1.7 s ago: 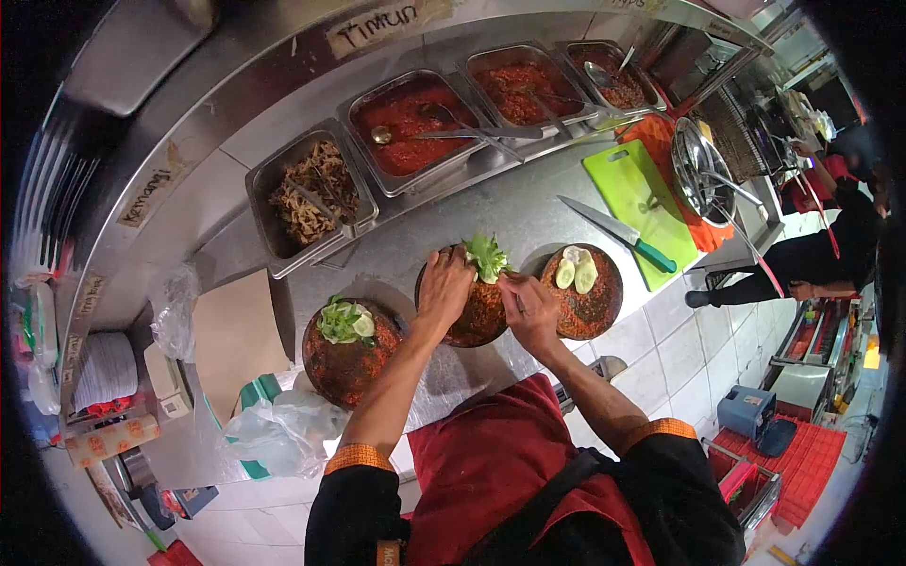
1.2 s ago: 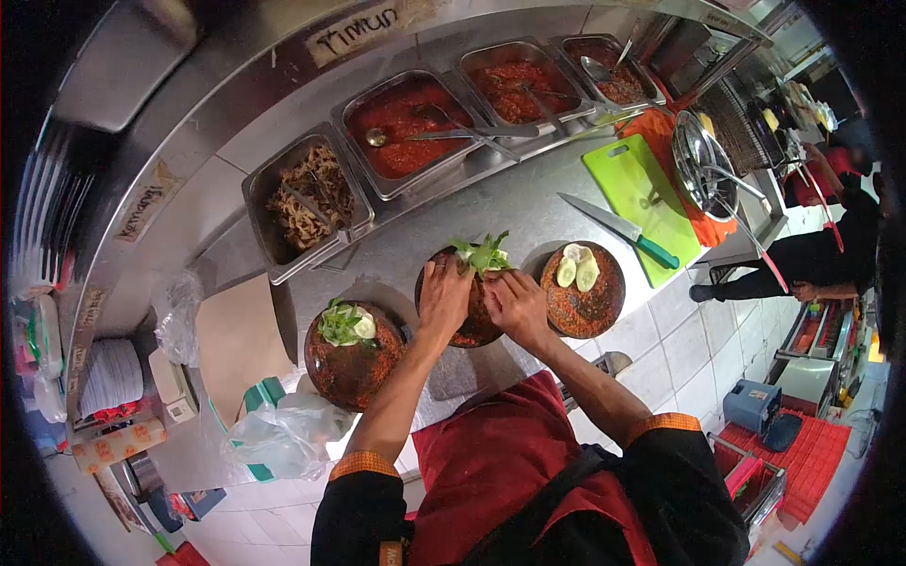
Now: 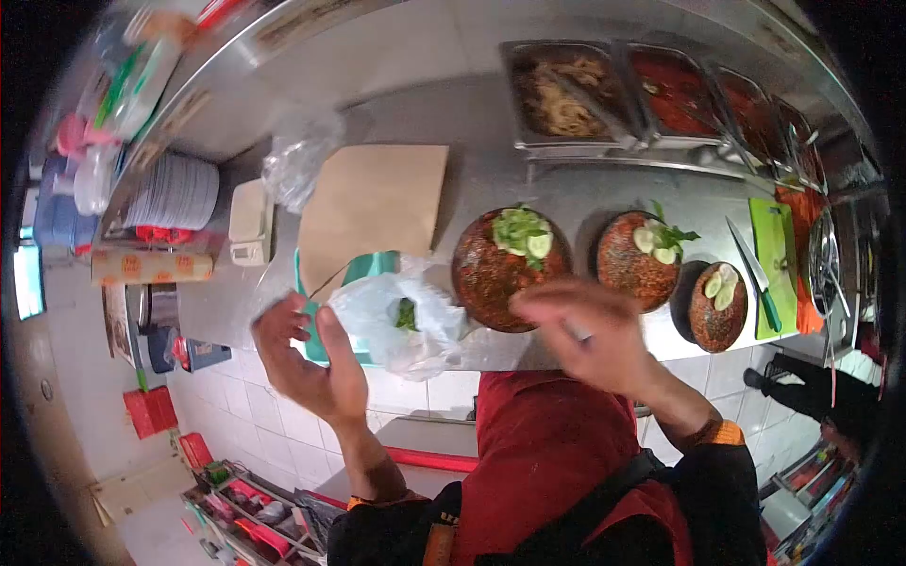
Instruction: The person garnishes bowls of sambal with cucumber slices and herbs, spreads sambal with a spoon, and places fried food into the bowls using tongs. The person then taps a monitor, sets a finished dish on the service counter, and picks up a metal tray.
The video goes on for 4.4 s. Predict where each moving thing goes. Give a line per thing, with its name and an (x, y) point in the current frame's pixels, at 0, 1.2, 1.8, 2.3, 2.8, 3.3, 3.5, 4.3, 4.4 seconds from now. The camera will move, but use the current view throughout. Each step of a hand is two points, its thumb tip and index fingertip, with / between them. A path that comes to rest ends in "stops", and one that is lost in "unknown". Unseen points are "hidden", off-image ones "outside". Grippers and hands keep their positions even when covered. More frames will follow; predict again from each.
leafy basil bunch: (406, 314) (398, 327) (425, 319) (678, 303) (763, 309) (744, 335) (774, 332) (802, 313) (801, 313)
left hand: (339, 312)/(298, 300) (353, 307)/(347, 287) (349, 313)/(323, 292) (644, 313)/(638, 305) (740, 326)/(735, 305) (725, 341)/(726, 313) (742, 337)/(742, 309) (779, 321)/(779, 298) (777, 323)/(778, 298)
right hand: (539, 319)/(527, 304) (427, 331)/(427, 320) (457, 335)/(457, 324) (678, 327)/(672, 323) (755, 329)/(754, 330) (771, 362)/(775, 350) (776, 366)/(780, 356) (795, 327)/(791, 319) (793, 328)/(789, 318)

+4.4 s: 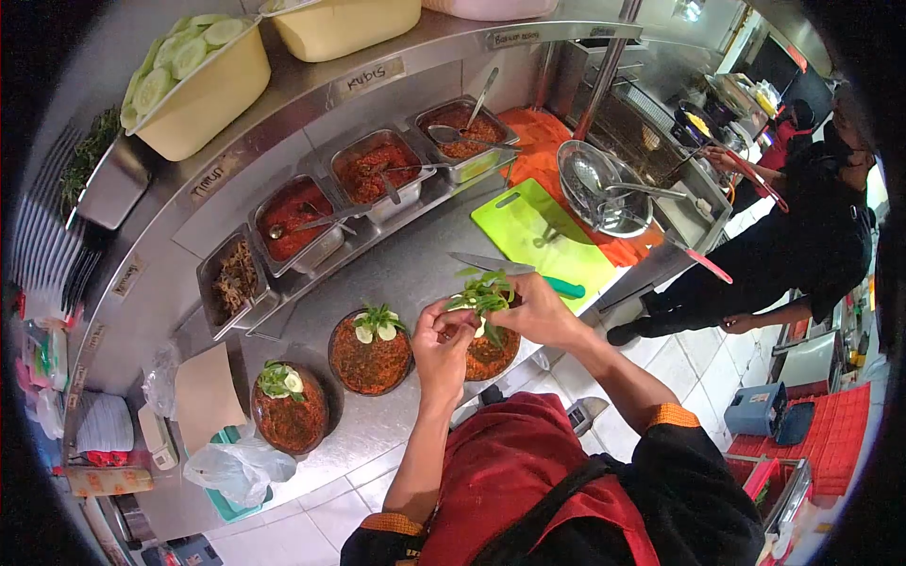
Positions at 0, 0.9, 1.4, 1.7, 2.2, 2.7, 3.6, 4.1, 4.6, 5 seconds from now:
leafy basil bunch: (483, 296) (487, 300) (474, 309) (482, 297) (478, 295) (468, 314) (460, 323) (464, 314) (459, 315) (453, 291)
left hand: (473, 323)/(456, 302) (476, 321)/(458, 302) (478, 321)/(464, 300) (474, 316)/(464, 298) (463, 318)/(464, 312) (464, 330)/(468, 322) (464, 335)/(467, 331) (458, 333)/(459, 327) (444, 336)/(444, 336) (445, 306)/(448, 303)
right hand: (487, 315)/(487, 306) (497, 320)/(511, 308) (482, 332)/(496, 310) (483, 311)/(485, 307) (489, 313)/(495, 300) (489, 327)/(491, 311) (478, 336)/(474, 319) (468, 326)/(469, 319) (462, 338)/(466, 329) (506, 312)/(504, 298)

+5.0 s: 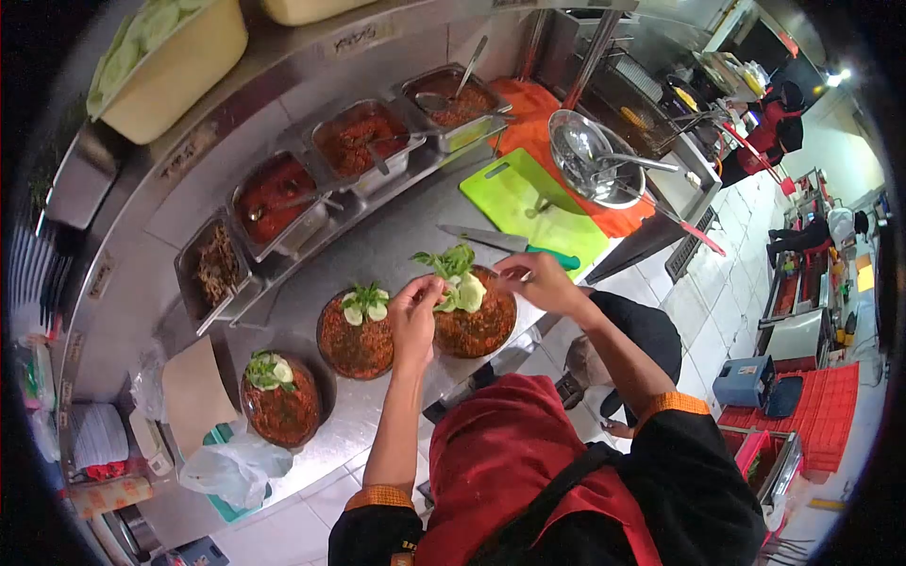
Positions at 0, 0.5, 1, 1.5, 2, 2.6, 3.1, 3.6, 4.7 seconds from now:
leafy basil bunch: (449, 266) (507, 202) (507, 214) (511, 204) (507, 219) (499, 219) (499, 214) (497, 213) (504, 218)
green-handled knife: (507, 242) (542, 257) (554, 246) (574, 233) (552, 241) (549, 239) (549, 234) (547, 236) (551, 255)
left hand: (441, 282)/(444, 279) (498, 204)/(501, 208) (498, 219)/(498, 221) (500, 207)/(500, 210) (497, 221)/(498, 223) (495, 226)/(496, 229) (495, 226)/(495, 228) (496, 224)/(496, 229) (558, 226)/(548, 240)
right hand: (504, 286)/(501, 271) (559, 284)/(555, 263) (577, 291)/(566, 254) (601, 284)/(590, 245) (575, 286)/(559, 252) (571, 286)/(555, 253) (566, 283)/(553, 250) (565, 287)/(550, 248) (560, 294)/(544, 258)

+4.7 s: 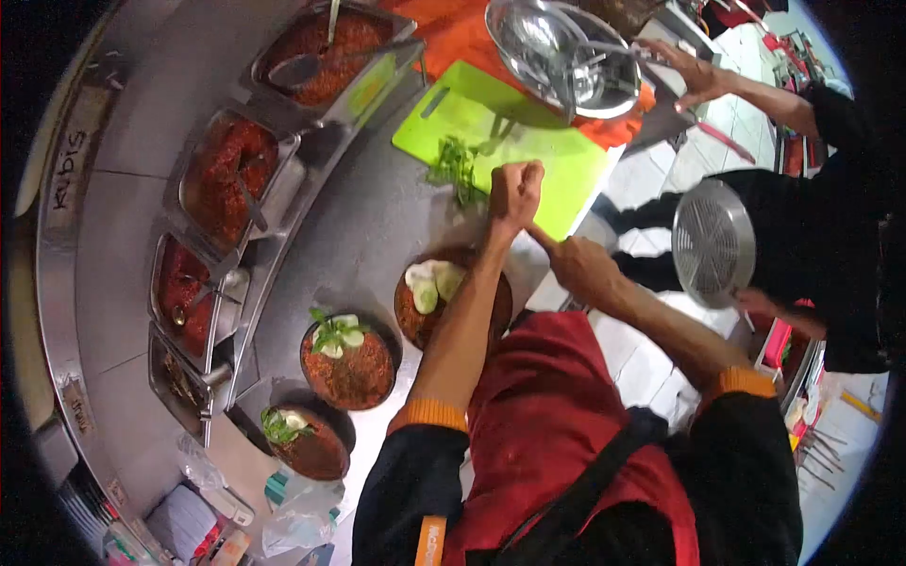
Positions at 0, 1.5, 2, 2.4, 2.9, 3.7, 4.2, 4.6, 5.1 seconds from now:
leafy basil bunch: (454, 163) (454, 163) (471, 163) (438, 285) stops
trimmed basil stems: (466, 195) (456, 201) (399, 234) (376, 345) (387, 395) (467, 489) (488, 462) (466, 449) (469, 419)
green-handled knife: (538, 235) (539, 183) (538, 192) stops
left hand: (538, 171)/(528, 190) (444, 179)/(429, 178) (394, 234)/(392, 229) (357, 348)/(348, 346) (374, 407)/(366, 402) (453, 508)/(446, 499) (478, 476)/(474, 470) (457, 465)/(453, 458) (460, 435)/(457, 430)
right hand: (560, 256)/(529, 215) (570, 229)/(558, 189) (497, 177)/(483, 164) (453, 278)/(437, 275) (420, 275)/(417, 265) (449, 414)/(445, 406) (411, 375)/(405, 375) (369, 375)/(372, 376) (353, 357)/(351, 361)

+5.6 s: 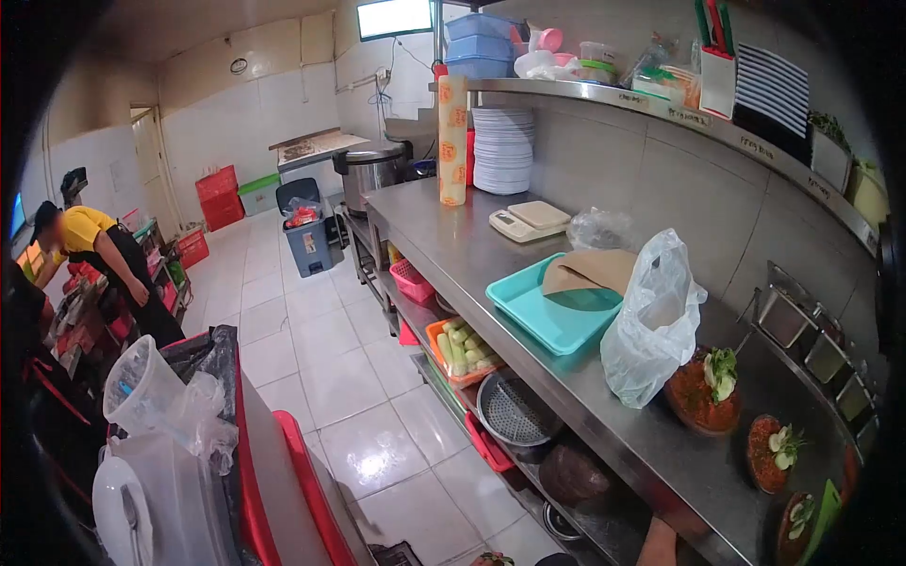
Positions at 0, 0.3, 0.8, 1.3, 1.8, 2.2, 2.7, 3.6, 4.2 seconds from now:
trimmed basil stems: (493, 559) outside outside outside (776, 470) (783, 421) (802, 421) hidden hidden
dark round stone mortar bowl: hidden hidden outside (794, 524) (807, 423) (810, 394) (823, 393) (847, 361) (847, 344)
metal sambal spoon: hidden hidden hidden hidden (856, 314) (844, 338) (844, 349) (841, 346) (866, 335)
left hand: (487, 556)/(499, 558) outside outside (750, 533)/(740, 554) (786, 424)/(781, 435) (790, 391)/(784, 397) (805, 388)/(800, 396) (833, 356)/(824, 363) (837, 347)/(829, 348)
right hand: (670, 470)/(662, 463) (674, 495)/(668, 486) outside unknown

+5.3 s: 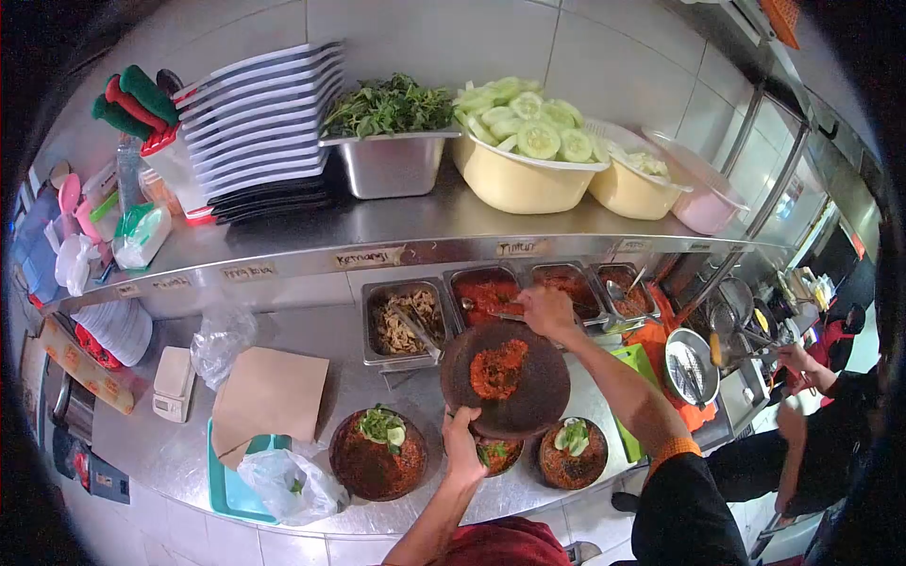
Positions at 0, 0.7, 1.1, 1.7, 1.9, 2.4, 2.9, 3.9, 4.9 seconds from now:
trimmed basil stems: hidden (491, 452) (488, 461) (481, 476) (481, 481) (498, 490) (505, 501) (501, 497) hidden
dark round stone mortar bowl: (504, 379) (503, 383) (500, 393) (496, 409) (495, 414) (518, 426) (532, 439) (528, 436) (548, 461)
metal sambal spoon: (511, 300) (544, 380) (515, 393) (533, 410) (499, 436) (523, 450) (544, 470) (575, 439) (574, 416)
left hand: (472, 406)/(475, 403) (473, 410)/(467, 399) (462, 406)/(468, 397) (448, 419)/(461, 413) (450, 425)/(461, 416) (467, 433)/(484, 427) (476, 443)/(496, 435) (475, 439)/(490, 428) (498, 424)/(520, 423)
right hand: (530, 300)/(526, 297) (560, 390)/(553, 388) (543, 401)/(533, 395) (547, 421)/(542, 413) (530, 441)/(521, 433) (559, 448)/(550, 443) (574, 470)/(559, 455) (601, 454)/(587, 438) (600, 431)/(583, 417)

